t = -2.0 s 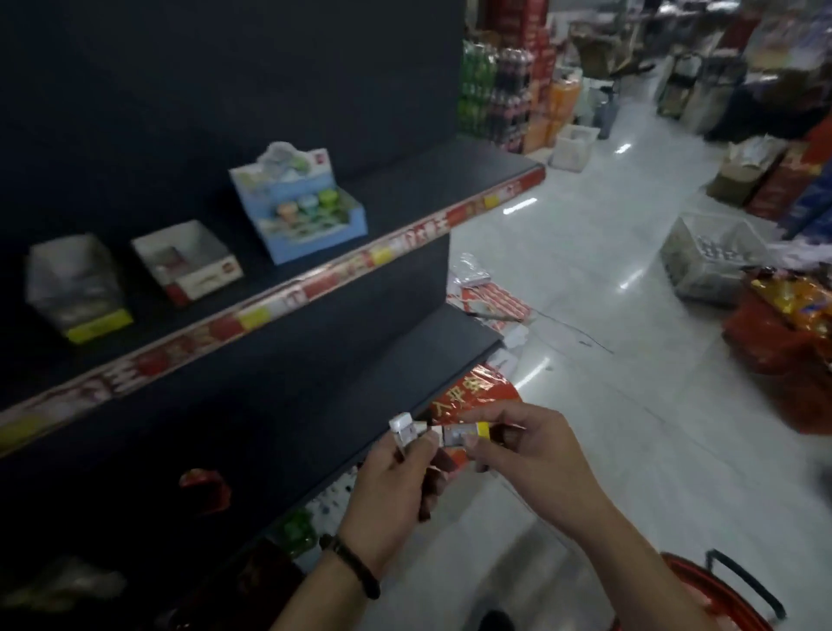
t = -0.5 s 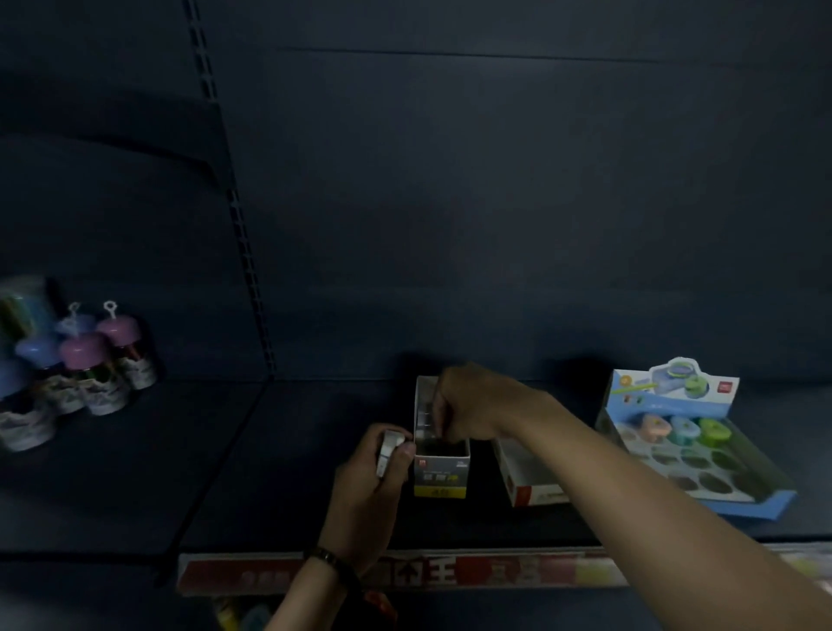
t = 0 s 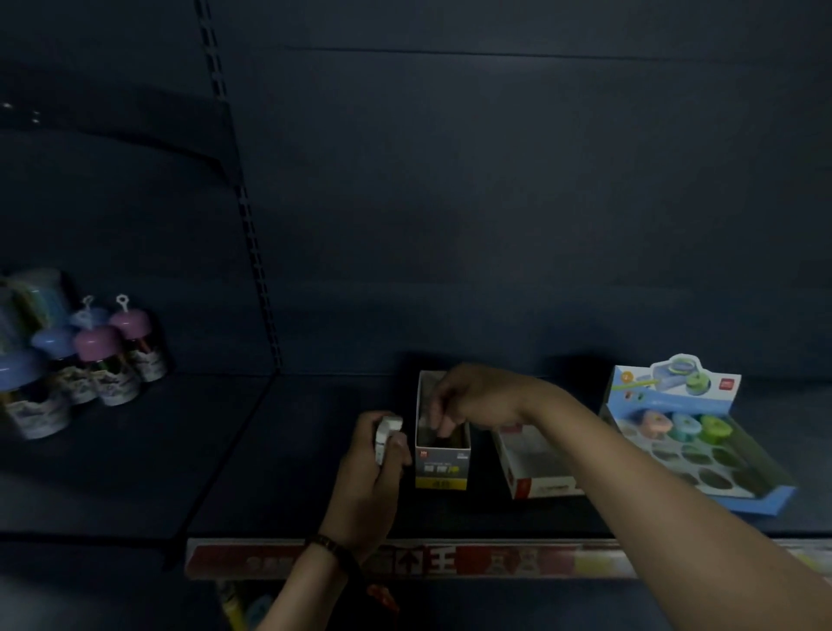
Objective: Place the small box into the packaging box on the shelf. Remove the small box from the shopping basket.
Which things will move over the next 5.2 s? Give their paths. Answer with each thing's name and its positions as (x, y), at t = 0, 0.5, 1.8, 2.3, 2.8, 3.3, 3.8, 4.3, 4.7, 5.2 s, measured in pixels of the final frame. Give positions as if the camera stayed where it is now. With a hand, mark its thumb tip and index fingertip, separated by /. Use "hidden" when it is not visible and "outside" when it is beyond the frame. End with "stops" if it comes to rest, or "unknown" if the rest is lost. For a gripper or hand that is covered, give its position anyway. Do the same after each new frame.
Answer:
small grey and yellow eraser box: (391, 432) (399, 396) (437, 417) hidden hidden hidden hidden hidden hidden hidden
small grey and yellow eraser box: (381, 445) (368, 405) (391, 427) (387, 422) (413, 396) (435, 424) hidden hidden hidden hidden
left hand: (395, 432)/(402, 425) (393, 397)/(407, 388) (397, 432)/(405, 426) (393, 432)/(389, 407) (412, 405)/(400, 381) (426, 465)/(431, 451) (431, 467)/(433, 445) outside unknown
right hand: (442, 428)/(434, 428) (422, 415)/(426, 393) (452, 413)/(437, 420) (450, 399)/(436, 402) (428, 413)/(422, 397) (449, 419)/(444, 415) (458, 393)/(446, 395) outside unknown

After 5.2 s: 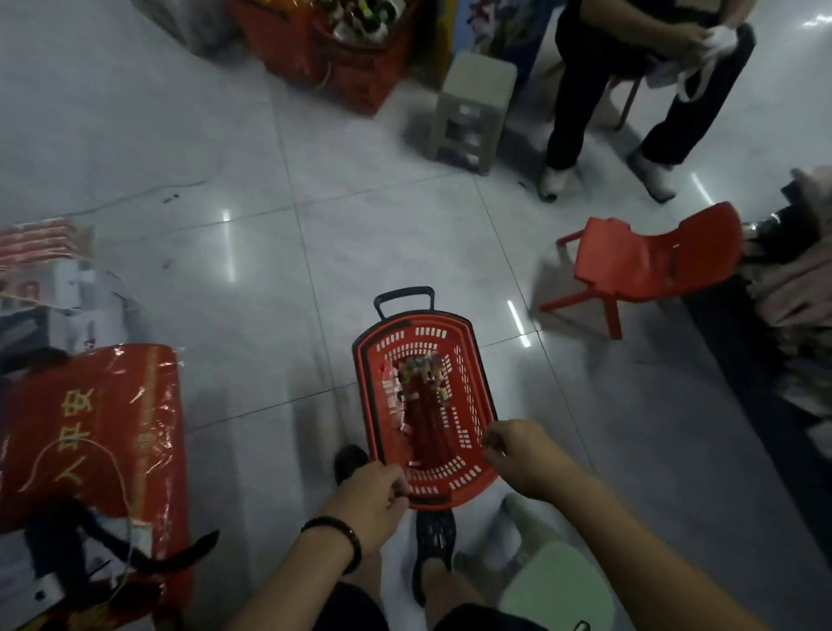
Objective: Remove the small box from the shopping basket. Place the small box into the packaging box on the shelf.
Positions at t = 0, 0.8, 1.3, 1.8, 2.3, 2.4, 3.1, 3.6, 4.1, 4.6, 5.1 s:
small grey and yellow eraser box: hidden hidden hidden hidden (431, 377) (420, 359) (108, 474) hidden hidden hidden hidden
small grey and yellow eraser box: hidden hidden hidden hidden (428, 376) (416, 359) (119, 507) hidden hidden hidden hidden
small grey and yellow eraser box: hidden hidden hidden hidden (425, 376) (413, 359) (104, 516) hidden hidden hidden hidden
small grey and yellow eraser box: hidden hidden hidden hidden (422, 375) (410, 358) (93, 521) hidden hidden hidden hidden
left hand: (405, 495)/(409, 495) (419, 391)/(419, 388) (432, 390)/(425, 386) (448, 394)/(444, 402) (426, 380)/(433, 376) (418, 365)/(428, 358) (129, 492)/(164, 459) unknown
right hand: (478, 450)/(481, 449) (456, 359)/(461, 362) (457, 359)/(460, 361) (457, 359)/(460, 362) (450, 351)/(449, 350) (442, 338)/(439, 334) (101, 435)/(78, 443) unknown

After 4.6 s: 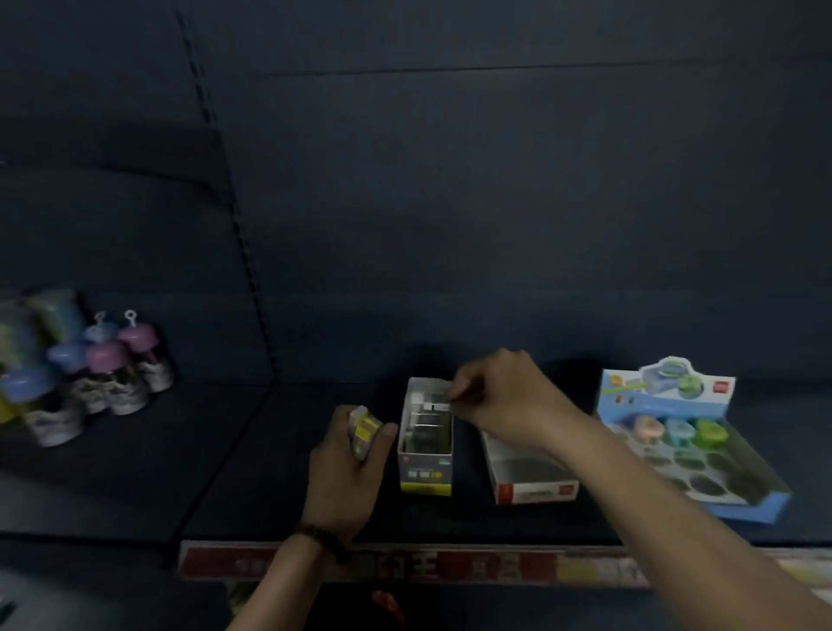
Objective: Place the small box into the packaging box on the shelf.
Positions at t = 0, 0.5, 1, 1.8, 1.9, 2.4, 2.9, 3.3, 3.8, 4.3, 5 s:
small grey and yellow eraser box: (435, 406) (420, 424) hidden hidden hidden hidden hidden hidden hidden hidden hidden
small grey and yellow eraser box: (367, 432) (370, 431) (371, 438) (420, 383) (428, 391) hidden hidden hidden hidden hidden hidden
small grey and yellow eraser box: (361, 431) (364, 426) (357, 427) (348, 431) (353, 429) (371, 422) (380, 425) (379, 431) (390, 409) (423, 404) hidden
small grey and yellow eraser box: (356, 428) (360, 426) (352, 427) (342, 425) (347, 426) (361, 427) (360, 430) (351, 424) (349, 421) (365, 426) (387, 425)
left hand: (389, 425)/(371, 425) (389, 432)/(381, 434) (377, 455)/(366, 439) (371, 431)/(364, 428) (374, 432)/(365, 427) (376, 435)/(365, 432) (371, 428)/(369, 433) (365, 420)/(369, 428) (357, 420)/(367, 420) (367, 432)/(370, 425) (374, 435)/(380, 417)
right hand: (456, 406)/(446, 405) (431, 419)/(429, 415) (379, 419)/(372, 409) (434, 385)/(437, 381) (441, 393)/(446, 392) (422, 408)/(424, 408) (384, 415)/(379, 405) (385, 432)/(385, 421) (405, 415)/(397, 404) (429, 398)/(425, 394) (442, 403)/(437, 414)

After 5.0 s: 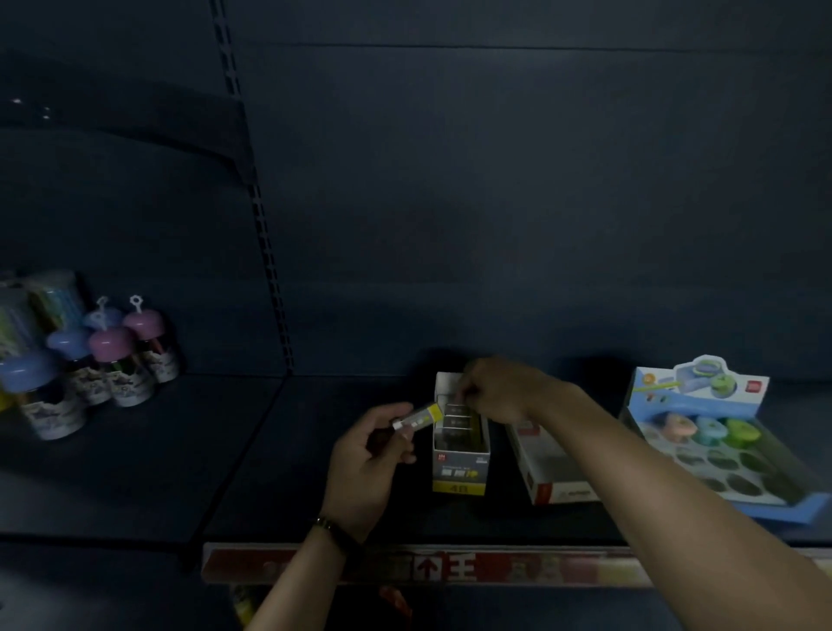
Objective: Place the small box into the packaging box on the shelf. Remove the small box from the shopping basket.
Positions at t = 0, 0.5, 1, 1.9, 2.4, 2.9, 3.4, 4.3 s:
small grey and yellow eraser box: (417, 419) (438, 406) (451, 422) hidden hidden hidden hidden hidden
left hand: (404, 430)/(410, 411) (413, 405)/(416, 389) (457, 467)/(436, 427) (436, 459)/(429, 437) outside unknown
right hand: (470, 397)/(463, 408) (448, 422)/(437, 395) (468, 418)/(465, 418) (509, 423)/(492, 421) outside unknown

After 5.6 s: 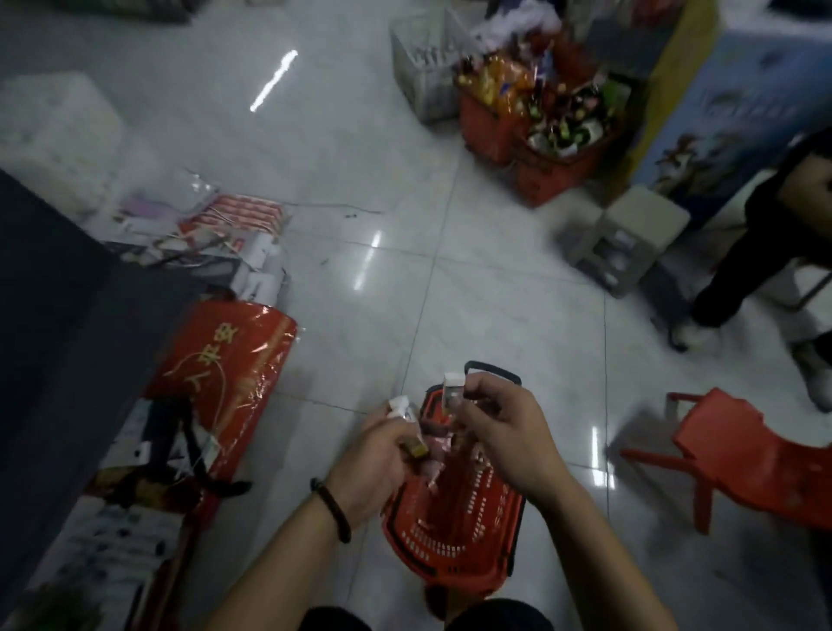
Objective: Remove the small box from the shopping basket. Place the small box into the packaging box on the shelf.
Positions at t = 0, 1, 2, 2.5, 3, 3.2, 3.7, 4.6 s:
small grey and yellow eraser box: (454, 393) outside hidden hidden hidden hidden hidden hidden
right hand: (455, 400)/(448, 406) outside unknown

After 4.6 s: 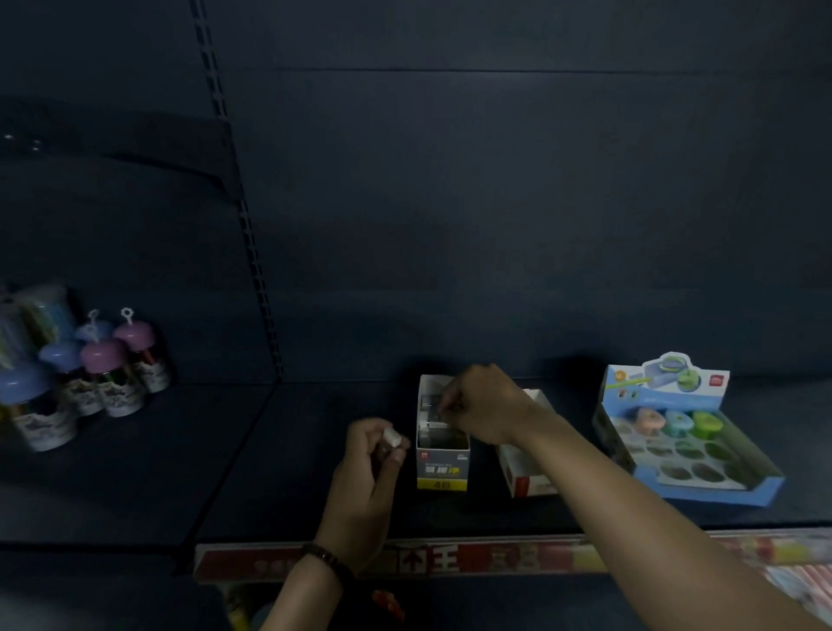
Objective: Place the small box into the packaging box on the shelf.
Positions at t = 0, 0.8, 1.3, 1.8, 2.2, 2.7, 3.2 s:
small grey and yellow eraser box: (391, 440) (392, 414) (432, 402) (440, 408) (437, 414) hidden hidden
left hand: (397, 448)/(393, 427) (365, 412)/(370, 405) (406, 399)/(407, 398) (431, 457)/(438, 447) (431, 456)/(438, 442) (422, 455)/(430, 439) outside
right hand: (447, 411)/(439, 417) (456, 413)/(446, 405) (441, 412)/(438, 398) (449, 406)/(443, 400) (446, 406)/(446, 410) (474, 401)/(460, 402) outside

